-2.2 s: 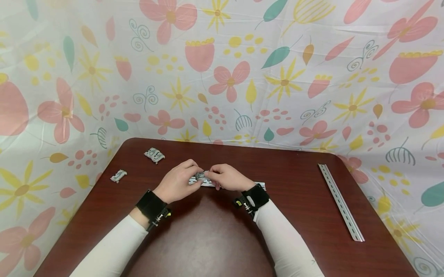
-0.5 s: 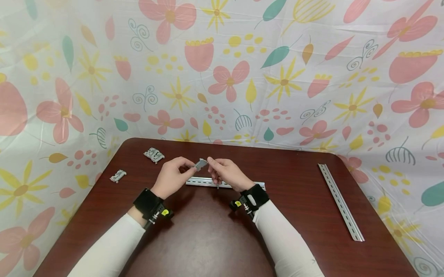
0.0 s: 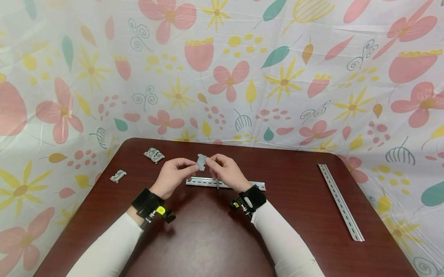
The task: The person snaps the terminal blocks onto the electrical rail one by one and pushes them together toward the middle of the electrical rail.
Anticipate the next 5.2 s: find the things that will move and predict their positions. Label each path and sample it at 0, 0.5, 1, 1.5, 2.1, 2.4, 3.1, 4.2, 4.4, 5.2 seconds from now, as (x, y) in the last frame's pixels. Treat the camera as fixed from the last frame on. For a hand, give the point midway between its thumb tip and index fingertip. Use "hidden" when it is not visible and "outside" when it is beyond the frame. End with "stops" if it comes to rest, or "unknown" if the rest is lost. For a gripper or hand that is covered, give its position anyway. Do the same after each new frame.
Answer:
gray terminal block: (201, 162) (204, 164) (206, 164) (215, 165) (224, 171) (225, 174) (224, 180) stops
left hand: (205, 166) (207, 169) (209, 173) (207, 179) (203, 182) stops
right hand: (214, 164) (213, 167) (216, 166) (225, 164) (235, 168) (236, 172) (234, 177) (231, 181) stops

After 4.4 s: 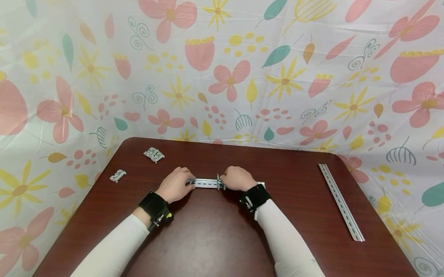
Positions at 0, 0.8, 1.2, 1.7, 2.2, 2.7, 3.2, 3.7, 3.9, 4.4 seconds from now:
left hand: (202, 185) (202, 185) (202, 185) (187, 169) (154, 162) (137, 168) (131, 178) (127, 181) stops

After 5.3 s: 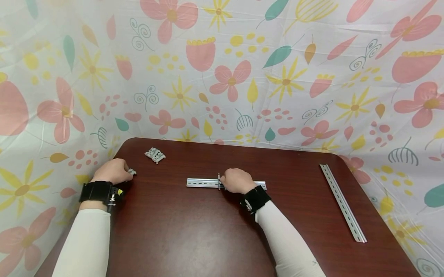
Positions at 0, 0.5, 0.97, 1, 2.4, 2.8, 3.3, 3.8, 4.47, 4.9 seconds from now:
gray terminal block: (131, 172) (144, 168) (156, 167) (157, 167) (191, 171) (196, 174) (199, 175) (202, 169) (203, 167) (203, 164)
left hand: (131, 177) (149, 170) (162, 168) (162, 167) (197, 171) (202, 174) (206, 176) (207, 171) (205, 170) (204, 167)
right hand: (232, 183) (232, 183) (233, 183) (233, 182) (220, 175) (212, 178) (212, 179) (216, 173) (216, 170) (216, 168)

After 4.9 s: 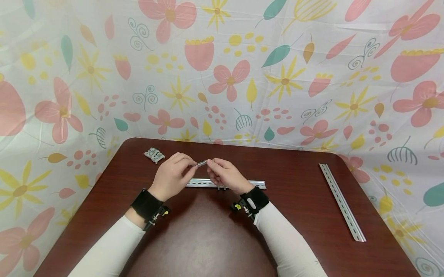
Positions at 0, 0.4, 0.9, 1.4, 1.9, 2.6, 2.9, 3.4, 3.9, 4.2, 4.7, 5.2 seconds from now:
gray terminal block: (202, 164) (205, 160) (207, 161) (209, 161) (219, 158) (227, 166) (230, 171) (230, 176) (230, 180) stops
left hand: (203, 166) (206, 165) (209, 166) (210, 168) (207, 177) (202, 181) stops
right hand: (215, 168) (215, 167) (216, 166) (219, 165) (229, 162) (238, 165) (239, 169) (237, 174) (236, 177) (236, 178) (236, 180) (237, 182)

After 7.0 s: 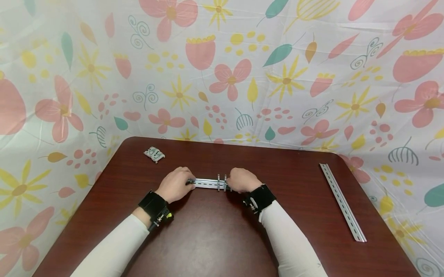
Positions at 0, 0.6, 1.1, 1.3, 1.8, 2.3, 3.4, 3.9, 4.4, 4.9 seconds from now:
left hand: (202, 185) (202, 184) (202, 185) (202, 185) (214, 181) (226, 189) (227, 185) (229, 187) (228, 188) (218, 185)
right hand: (238, 186) (238, 186) (238, 186) (239, 183) (240, 182) (240, 183) (235, 184) (233, 184) (233, 183) (239, 176)

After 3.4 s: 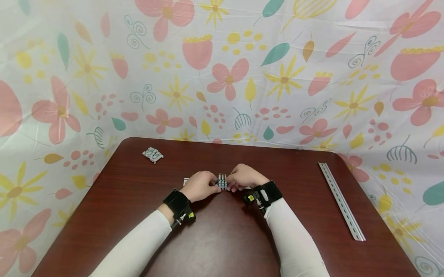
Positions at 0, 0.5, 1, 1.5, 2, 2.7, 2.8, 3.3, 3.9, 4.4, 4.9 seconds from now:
short silver slotted rail: (223, 183) (223, 183) (223, 183) (223, 183) (222, 184) (224, 178) (224, 176) (228, 165) (228, 157) (229, 153) (228, 152)
gray terminal block: (220, 182) (221, 182) (221, 182) (221, 182) (221, 181) (222, 176) (223, 174) (226, 164) (227, 155) (228, 150) (227, 151)
gray terminal block: (223, 182) (223, 182) (222, 182) (222, 182) (222, 181) (224, 176) (225, 174) (228, 164) (228, 155) (229, 150) (228, 151)
gray terminal block: (225, 182) (224, 182) (224, 182) (224, 182) (224, 181) (226, 176) (226, 174) (230, 164) (230, 155) (230, 150) (231, 151)
left hand: (226, 185) (227, 187) (227, 188) (216, 185) (202, 186) (200, 178) (201, 176) (205, 165) (209, 160) (212, 154) (212, 156)
right hand: (234, 184) (232, 183) (232, 183) (238, 175) (250, 184) (254, 181) (255, 179) (257, 168) (257, 159) (257, 154) (258, 153)

